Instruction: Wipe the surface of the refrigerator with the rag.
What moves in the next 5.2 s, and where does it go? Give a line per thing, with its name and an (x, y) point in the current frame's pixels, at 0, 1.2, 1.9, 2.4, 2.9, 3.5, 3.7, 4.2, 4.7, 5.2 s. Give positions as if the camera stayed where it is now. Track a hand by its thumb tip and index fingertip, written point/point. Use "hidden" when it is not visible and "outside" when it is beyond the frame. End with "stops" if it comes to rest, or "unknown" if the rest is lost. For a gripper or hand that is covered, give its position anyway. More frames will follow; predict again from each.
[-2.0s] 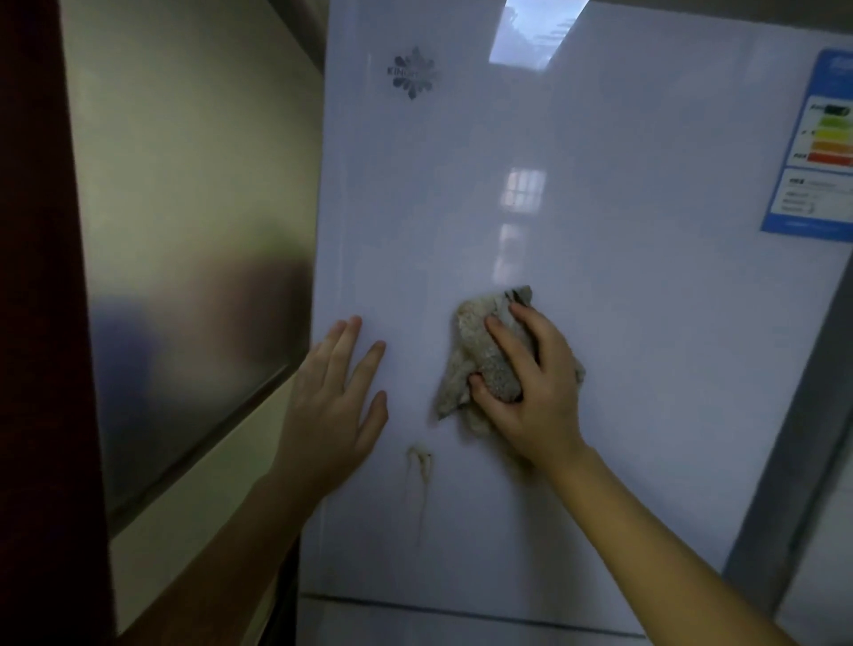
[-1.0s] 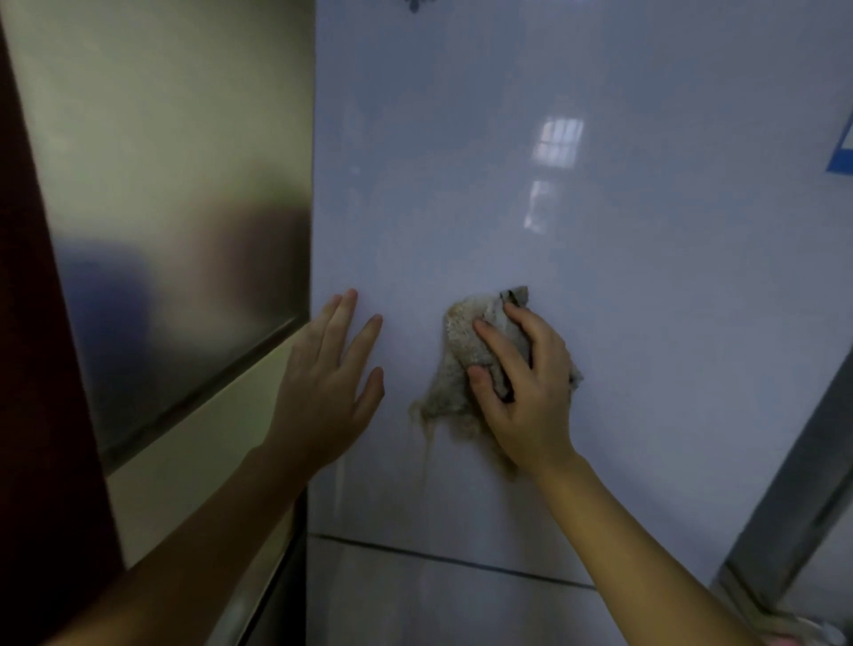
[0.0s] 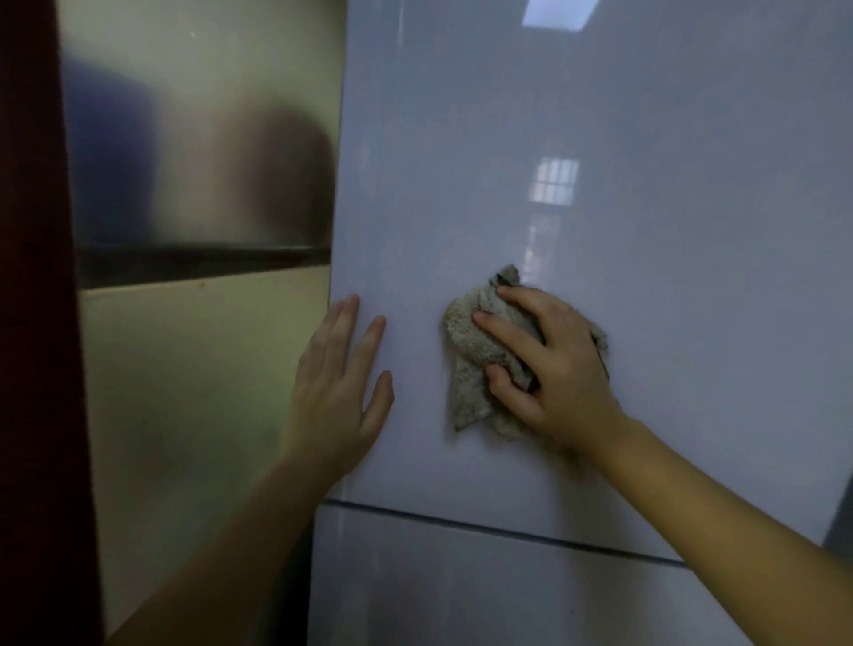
grey rag: (507, 357) (499, 381) (477, 512) (492, 510) (457, 495) (506, 534) (564, 512) (576, 524) (450, 549) (456, 532)
left hand: (383, 368)/(372, 312) (382, 436)/(371, 383) (381, 495)/(373, 448) (378, 526)/(377, 472) (379, 530)/(375, 478) (388, 534)/(379, 483) (387, 536)/(378, 484) (379, 548)/(370, 494) stops
right hand: (492, 355)/(485, 310) (482, 369)/(484, 319) (469, 502)/(460, 463) (478, 498)/(477, 459) (439, 498)/(449, 455) (496, 530)/(502, 492) (560, 506)/(586, 470) (569, 520)/(597, 485) (444, 551)/(441, 512) (448, 529)/(458, 490)

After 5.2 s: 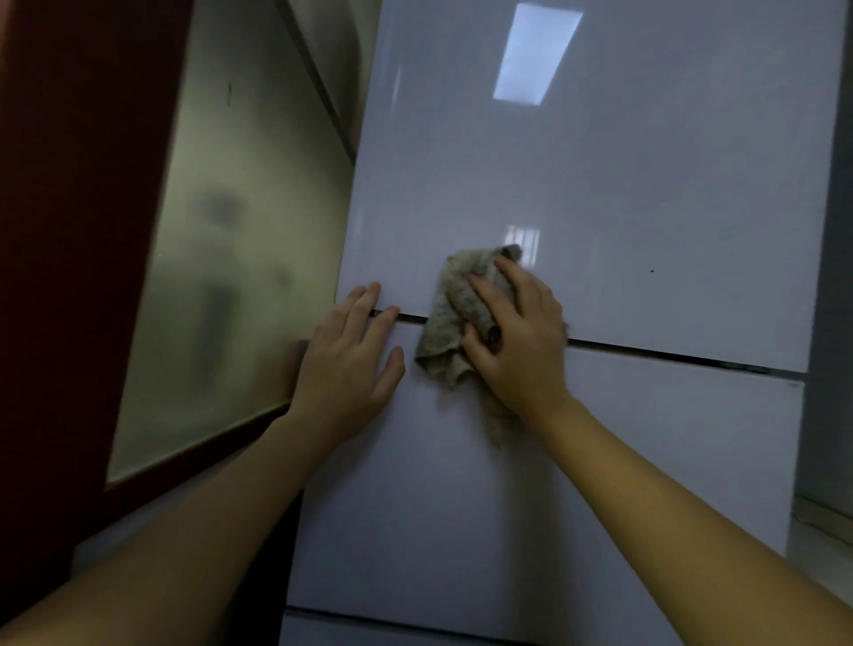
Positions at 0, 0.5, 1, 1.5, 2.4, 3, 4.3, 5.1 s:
grey rag: (477, 326) (568, 317) (701, 342) (609, 364) (736, 360) (667, 362) (486, 334) (475, 274)
left hand: (396, 347)/(385, 310) (404, 337)/(387, 298) (487, 337)/(477, 289) (496, 335)/(479, 290) (497, 335)/(482, 288) (496, 337)/(479, 289) (386, 371)/(381, 327) (388, 378)/(381, 331)
right hand: (470, 323)/(480, 277) (565, 313)/(573, 267) (701, 331)/(718, 289) (606, 360)/(614, 312) (739, 343)/(762, 310) (673, 349)/(685, 305) (476, 331)/(464, 289) (468, 272)/(468, 224)

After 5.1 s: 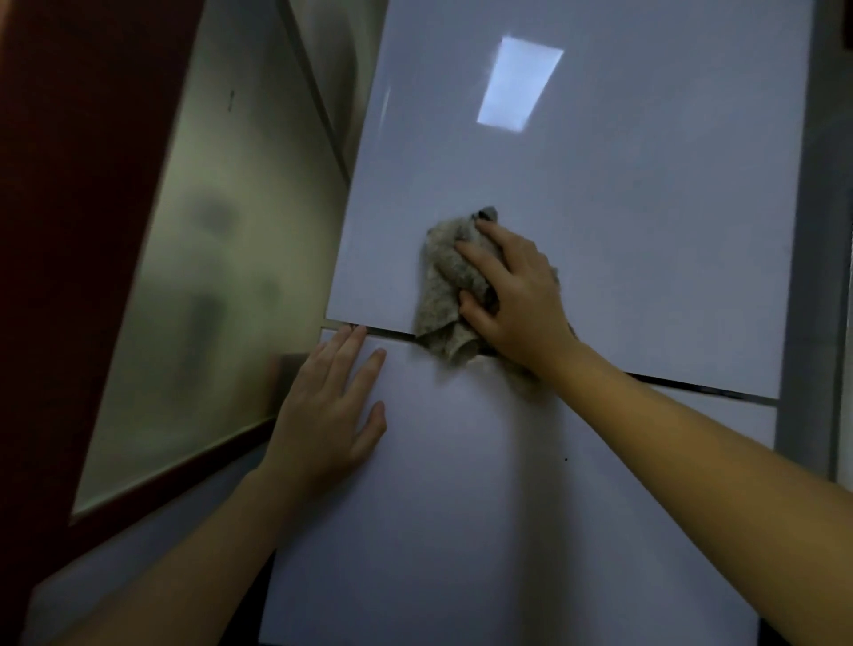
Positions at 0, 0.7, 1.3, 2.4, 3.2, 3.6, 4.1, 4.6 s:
grey rag: (469, 293) (548, 382) (711, 324) outside outside outside outside outside
left hand: (377, 397)/(371, 348) (392, 381)/(383, 336) (492, 269)/(486, 231) outside outside outside outside outside
right hand: (462, 291)/(463, 243) (545, 377)/(551, 327) (718, 308)/(738, 277) outside outside outside outside outside

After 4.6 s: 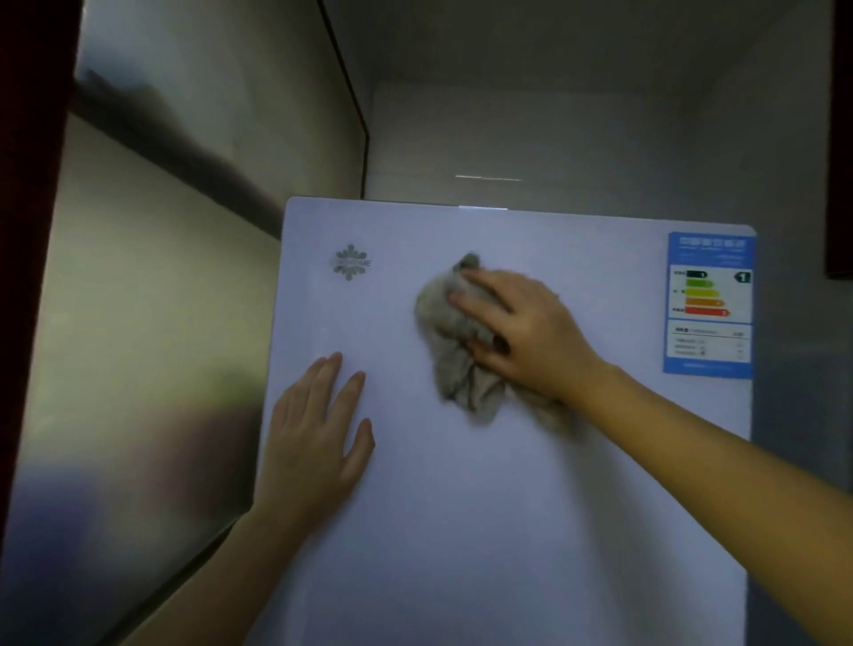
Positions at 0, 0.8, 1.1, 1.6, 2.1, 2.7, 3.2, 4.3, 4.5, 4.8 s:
grey rag: (480, 341) (612, 286) (590, 452) (597, 504) (661, 519) (697, 483) (641, 448) (441, 513) (461, 425) (444, 504)
left hand: (360, 420)/(350, 376) (455, 422)/(447, 377) (462, 425)/(450, 380) (475, 436)/(461, 391) (461, 453)/(446, 406) (457, 457)/(444, 408) (361, 476)/(346, 427) (335, 505)/(330, 455) stops
right hand: (468, 332)/(458, 287) (601, 273)/(621, 219) (572, 456)/(553, 403) (581, 500)/(579, 444) (651, 506)/(659, 453) (692, 469)/(710, 418) (631, 435)/(645, 379) (439, 514)/(418, 464) (451, 412)/(453, 363) (441, 505)/(421, 456)

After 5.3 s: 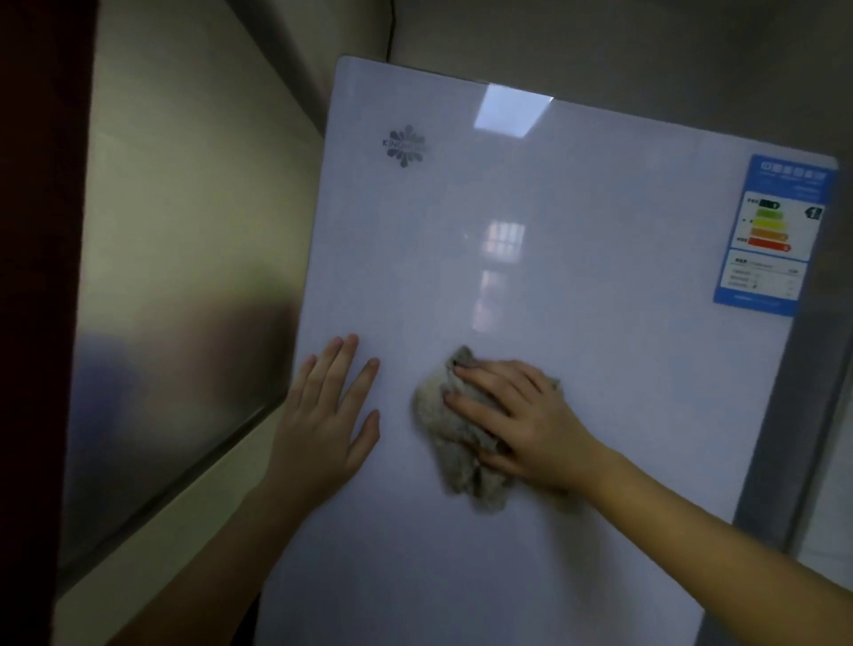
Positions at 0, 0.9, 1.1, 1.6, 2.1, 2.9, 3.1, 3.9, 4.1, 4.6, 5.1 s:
grey rag: (475, 426) (418, 340) (432, 290) (453, 543) (579, 477) (676, 518) (646, 618) (509, 525) (463, 645) (446, 480) outside
left hand: (372, 405)/(366, 356) (342, 453)/(334, 402) (341, 453)/(335, 402) (344, 464)/(333, 412) (443, 475)/(433, 422) (479, 489)/(462, 438) (457, 505)/(440, 453) (364, 526)/(357, 476) (364, 528)/(358, 481) (339, 552)/(332, 507) (317, 571)/(310, 526)
right hand: (470, 426)/(454, 380) (410, 335)/(397, 288) (422, 281)/(423, 228) (449, 544)/(428, 511) (568, 476)/(565, 431) (666, 512)/(665, 465) (635, 621)/(619, 583) (501, 517)/(497, 479) (454, 642)/(434, 614) (437, 473)/(433, 432) outside/(365, 640)

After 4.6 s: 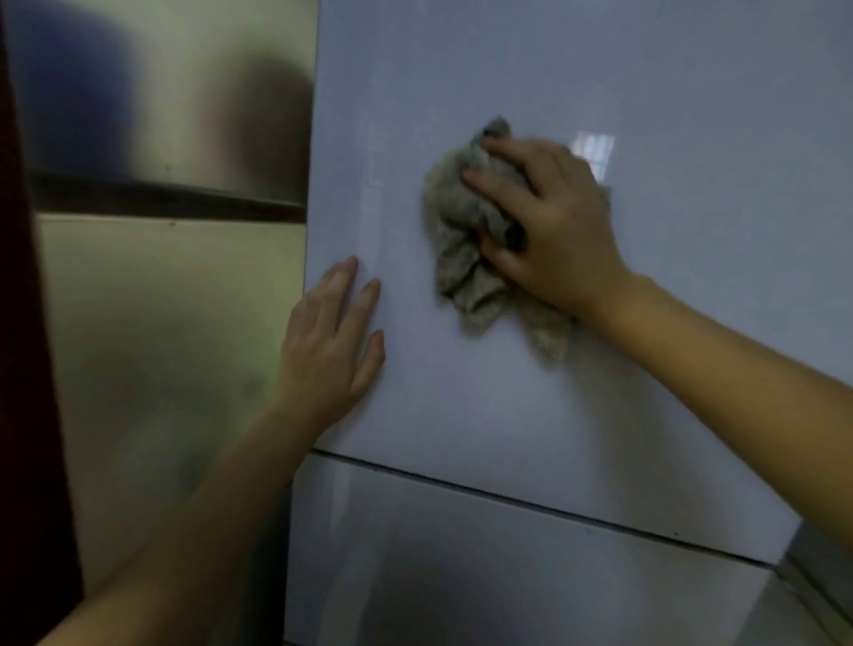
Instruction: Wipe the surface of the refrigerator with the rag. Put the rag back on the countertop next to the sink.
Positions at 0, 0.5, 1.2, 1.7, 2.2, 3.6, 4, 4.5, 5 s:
grey rag: (493, 233) (432, 447) outside hidden hidden hidden hidden hidden hidden
left hand: (373, 325)/(364, 279) (349, 340)/(342, 299) (355, 557)/(352, 539) outside unknown
right hand: (482, 222)/(477, 167) (425, 445)/(403, 425) outside/(540, 629) unknown

